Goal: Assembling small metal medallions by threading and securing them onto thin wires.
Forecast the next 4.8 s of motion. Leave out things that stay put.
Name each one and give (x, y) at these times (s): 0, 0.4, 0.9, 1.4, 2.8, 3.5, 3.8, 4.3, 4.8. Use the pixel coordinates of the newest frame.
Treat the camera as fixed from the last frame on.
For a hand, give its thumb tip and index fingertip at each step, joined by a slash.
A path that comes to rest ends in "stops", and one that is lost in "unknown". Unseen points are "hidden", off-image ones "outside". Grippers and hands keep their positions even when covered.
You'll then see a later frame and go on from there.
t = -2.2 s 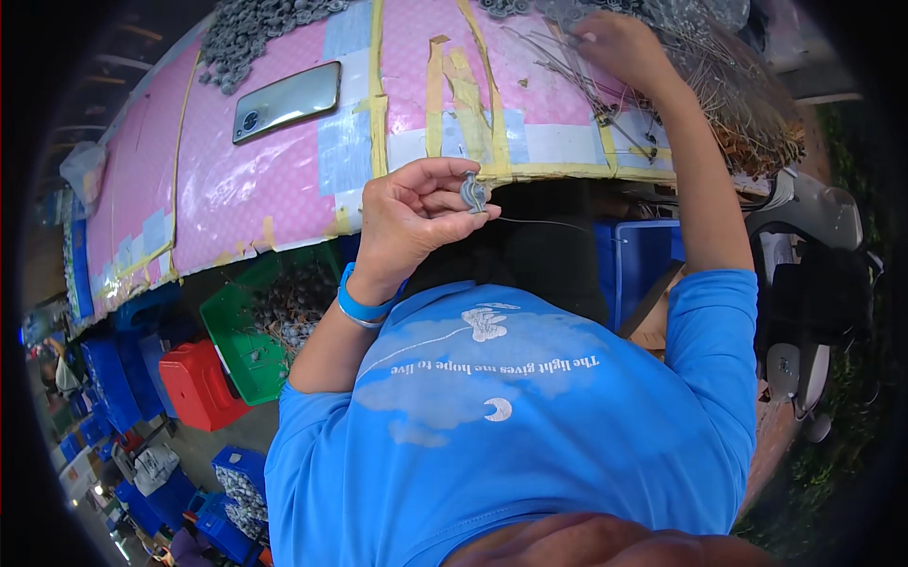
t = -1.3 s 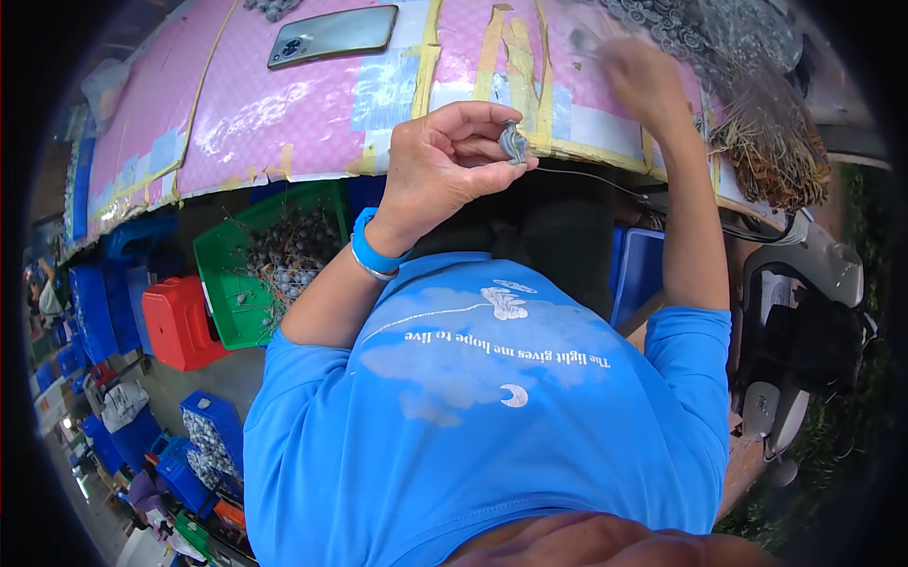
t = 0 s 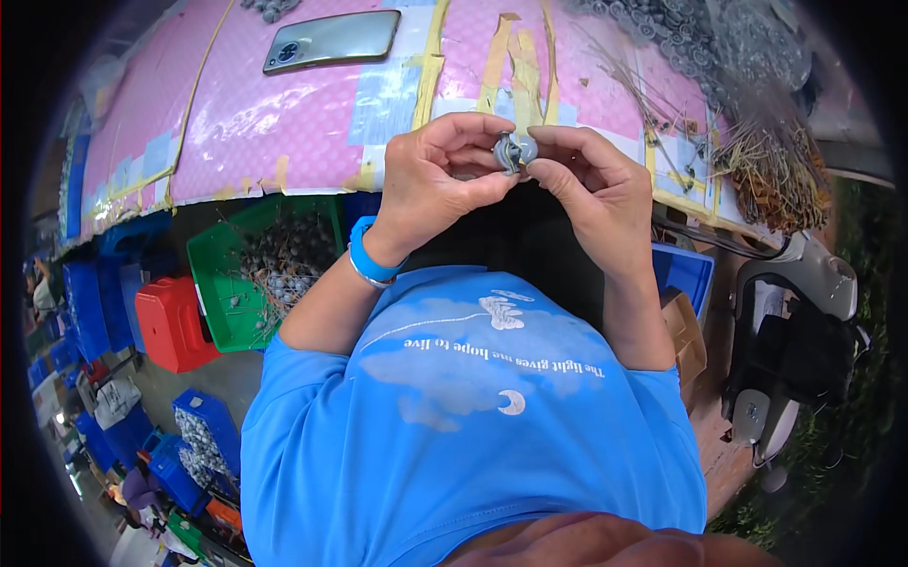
grey medallion base with attached wire: (506, 153) (509, 172) (547, 173) (546, 155) hidden hidden hidden hidden hidden
grey domed medallion cap: (524, 149) (521, 171) (550, 167) (550, 147) hidden hidden hidden hidden hidden
thin wire with small circuit board: hidden hidden hidden hidden hidden (661, 181) (612, 116) (588, 89) (657, 102)
left hand: (511, 174)/(509, 128) (514, 193)/(514, 148) (534, 190)/(549, 139) (548, 178)/(546, 128) (248, 281)/(241, 259) outside/(416, 510) (476, 514)/(442, 477) (639, 390)/(573, 356) outside
right hand: (538, 163)/(537, 133) (531, 185)/(526, 166) (573, 169)/(551, 142) (570, 153)/(549, 127) (541, 216)/(536, 186) (672, 212)/(683, 200) (625, 138)/(624, 134) (604, 115)/(603, 109) (616, 125)/(614, 118)

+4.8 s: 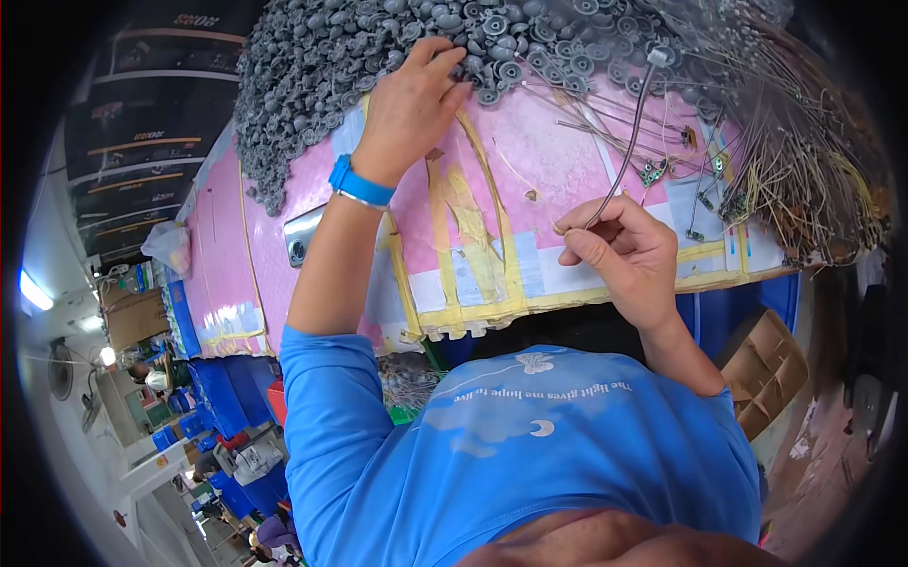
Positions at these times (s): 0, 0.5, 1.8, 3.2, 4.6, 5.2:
thin wire with small circuit board: (621, 173) (604, 168) (551, 217) (497, 326) (473, 369) (478, 365)
grey round medallion base: hidden (446, 124) (477, 238) (470, 297) (480, 285) (495, 280)
left hand: (461, 83)/(463, 57) (437, 116)/(442, 103) (462, 239)/(485, 217) (454, 299)/(471, 264) (493, 311)/(481, 262) (505, 307)/(498, 261)
right hand: (575, 236)/(574, 225) (574, 221)/(572, 211) (526, 275)/(531, 267) (516, 329)/(516, 319) (508, 177)/(505, 156) (522, 121)/(541, 114)

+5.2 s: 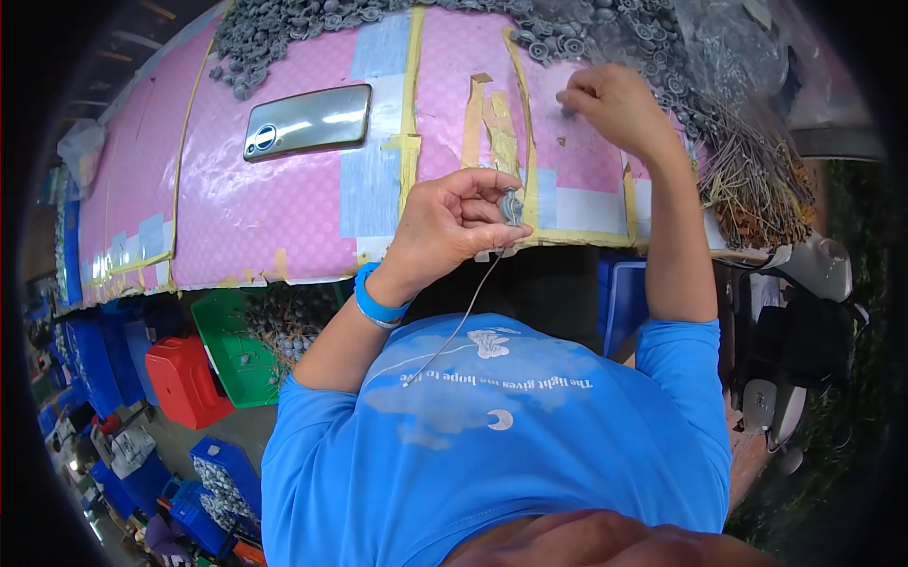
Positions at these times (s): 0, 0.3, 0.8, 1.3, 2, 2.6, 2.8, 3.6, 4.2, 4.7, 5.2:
thin wire with small circuit board: (472, 298) (470, 298) (484, 315) (518, 314) (569, 312) (522, 331) (516, 306) hidden hidden hidden hidden
grey round medallion base: (511, 207) (506, 203) (509, 208) (512, 228) (546, 215) (513, 234) (493, 249) hidden hidden hidden hidden
grey domed medallion cap: (567, 108) (561, 102) (541, 189) (525, 225) (550, 208) (516, 230) (494, 246) hidden hidden hidden hidden
thin wire with small circuit board: hidden hidden hidden hidden hidden hidden hidden hidden (600, 147) (558, 197) (604, 216)
grey round medallion base: hidden hidden hidden hidden hidden hidden hidden hidden hidden (425, 165) (519, 233)
left hand: (517, 235)/(515, 190) (517, 225)/(508, 180) (519, 229)/(508, 179) (515, 240)/(524, 207) (548, 250)/(545, 182) (504, 257)/(493, 236) (480, 265)/(474, 247) (399, 152)/(400, 122) (516, 39)/(519, 30) (439, 170)/(442, 144) (522, 248)/(528, 208)
right hand: (562, 84)/(572, 86) (559, 100)/(562, 87) (544, 207)/(543, 174) (531, 234)/(527, 216) (569, 205)/(540, 183) (556, 220)/(542, 207) (536, 222)/(525, 213) (637, 147)/(646, 143) (624, 182)/(631, 175) (579, 247)/(595, 232) (592, 244)/(590, 236)

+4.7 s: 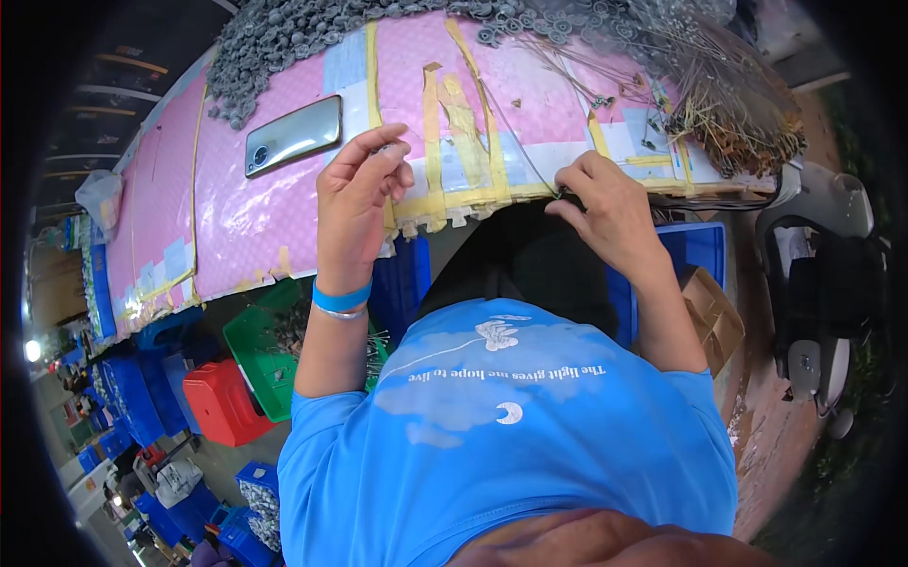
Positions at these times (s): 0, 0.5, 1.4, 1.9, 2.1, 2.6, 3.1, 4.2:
thin wire with small circuit board: (528, 159) (566, 161) (529, 208) (542, 299) (550, 289) (559, 280) (536, 226) (522, 221)
grey round medallion base: (389, 150) (489, 195) (483, 182) (514, 221) (514, 222) (511, 205) (483, 200) (474, 194)
left hand: (399, 151)/(402, 131) (492, 207)/(494, 172) (471, 182)/(484, 156) (499, 207)/(516, 191) (502, 211)/(519, 193) (512, 229)/(510, 180) (489, 221)/(486, 177) (485, 215)/(471, 172)
right hand: (561, 204)/(571, 184) (560, 189)/(558, 184) (527, 217)/(528, 214) (516, 177)/(497, 166) (522, 174)/(501, 167) (512, 168)/(499, 170) (507, 39)/(504, 32) (505, 182)/(494, 156)

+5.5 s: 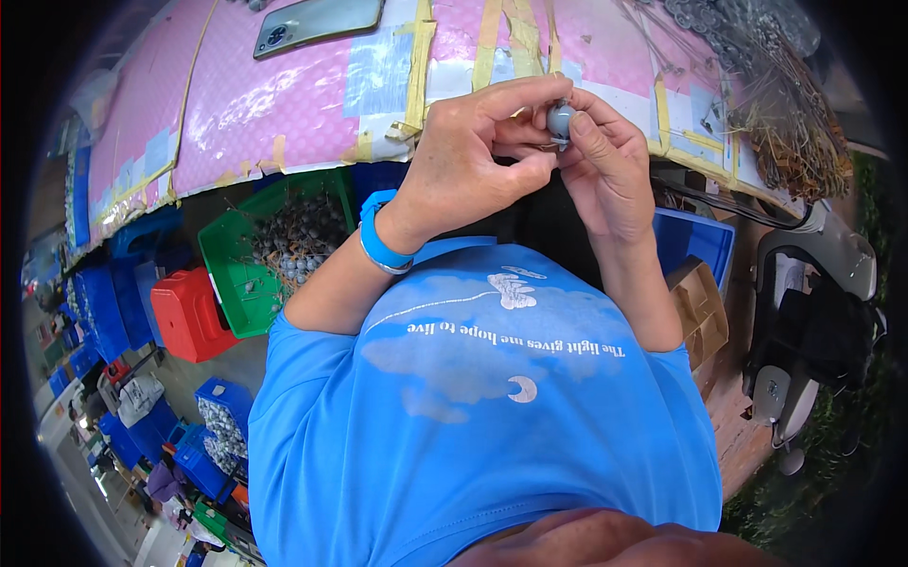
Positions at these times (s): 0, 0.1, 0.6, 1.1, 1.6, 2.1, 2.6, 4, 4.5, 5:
thin wire with small circuit board: hidden hidden (543, 220) (505, 164) hidden hidden hidden hidden hidden hidden
grey round medallion base: (558, 125) (545, 119) (523, 141) (470, 183) hidden hidden hidden hidden hidden hidden
grey domed medallion cap: (562, 119) (548, 113) (526, 136) (470, 178) hidden hidden hidden hidden hidden hidden
thin wire with small circuit board: hidden hidden hidden hidden hidden (643, 32) (646, 44) (526, 97) (510, 103) (541, 148)
grey round medallion base: hidden hidden hidden hidden hidden hidden outside (533, 95) (502, 82) (549, 160)
left hand: (553, 159)/(567, 94) (554, 154)/(552, 88) (510, 164)/(508, 133) (460, 200)/(459, 175) (248, 258)/(223, 237) outside outside (527, 105)/(536, 72) (488, 77)/(505, 57) (537, 144)/(557, 123)
right hand: (583, 120)/(549, 94) (568, 113)/(544, 93) (556, 142)/(542, 116) (494, 181)/(474, 160) (484, 166)/(464, 103) (630, 125)/(620, 98) (679, 81)/(684, 63) (548, 123)/(551, 116) (528, 141)/(540, 111) (572, 137)/(560, 112)

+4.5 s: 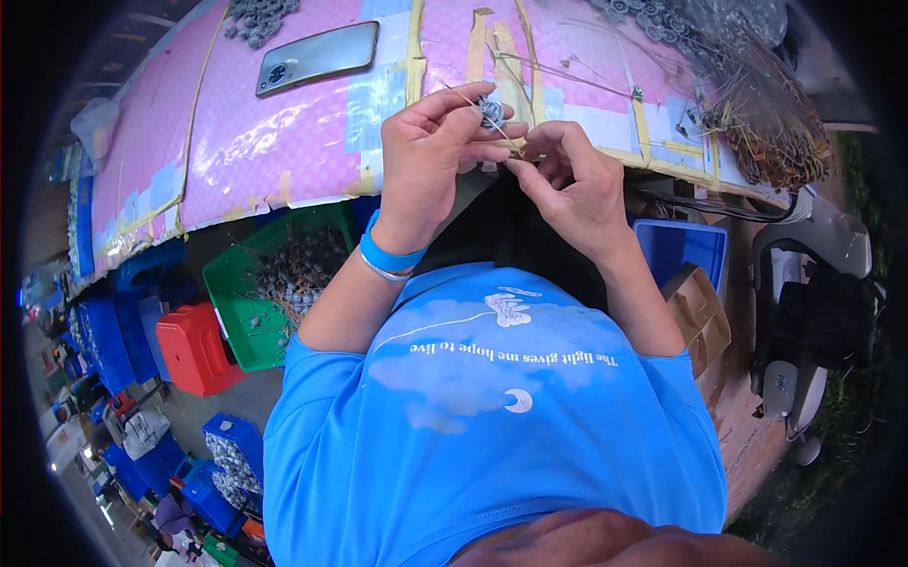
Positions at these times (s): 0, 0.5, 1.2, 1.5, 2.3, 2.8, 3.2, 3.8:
thin wire with small circuit board: (499, 132) (531, 172) (549, 169) (559, 212) (570, 238) (571, 269) (555, 245) hidden
grey round medallion base: (491, 112) (539, 182) (544, 182) (527, 178) (523, 220) (507, 241) (495, 213) (485, 184)
grey domed medallion cap: hidden hidden hidden hidden (538, 10) (551, 30) (548, 49) (497, 180)
left hand: (478, 109)/(492, 88) (527, 168)/(544, 148) (545, 202)/(550, 153) (531, 209)/(537, 150) (516, 244)/(530, 202) (506, 270)/(514, 220) (501, 240)/(500, 190) (494, 206)/(484, 155)
right hand: (519, 166)/(527, 137) (559, 159)/(545, 136) (553, 139)/(539, 137) (536, 130)/(528, 129) (544, 11)/(540, 3) (550, 36)/(551, 25) (561, 53)/(550, 46) (517, 193)/(505, 166)

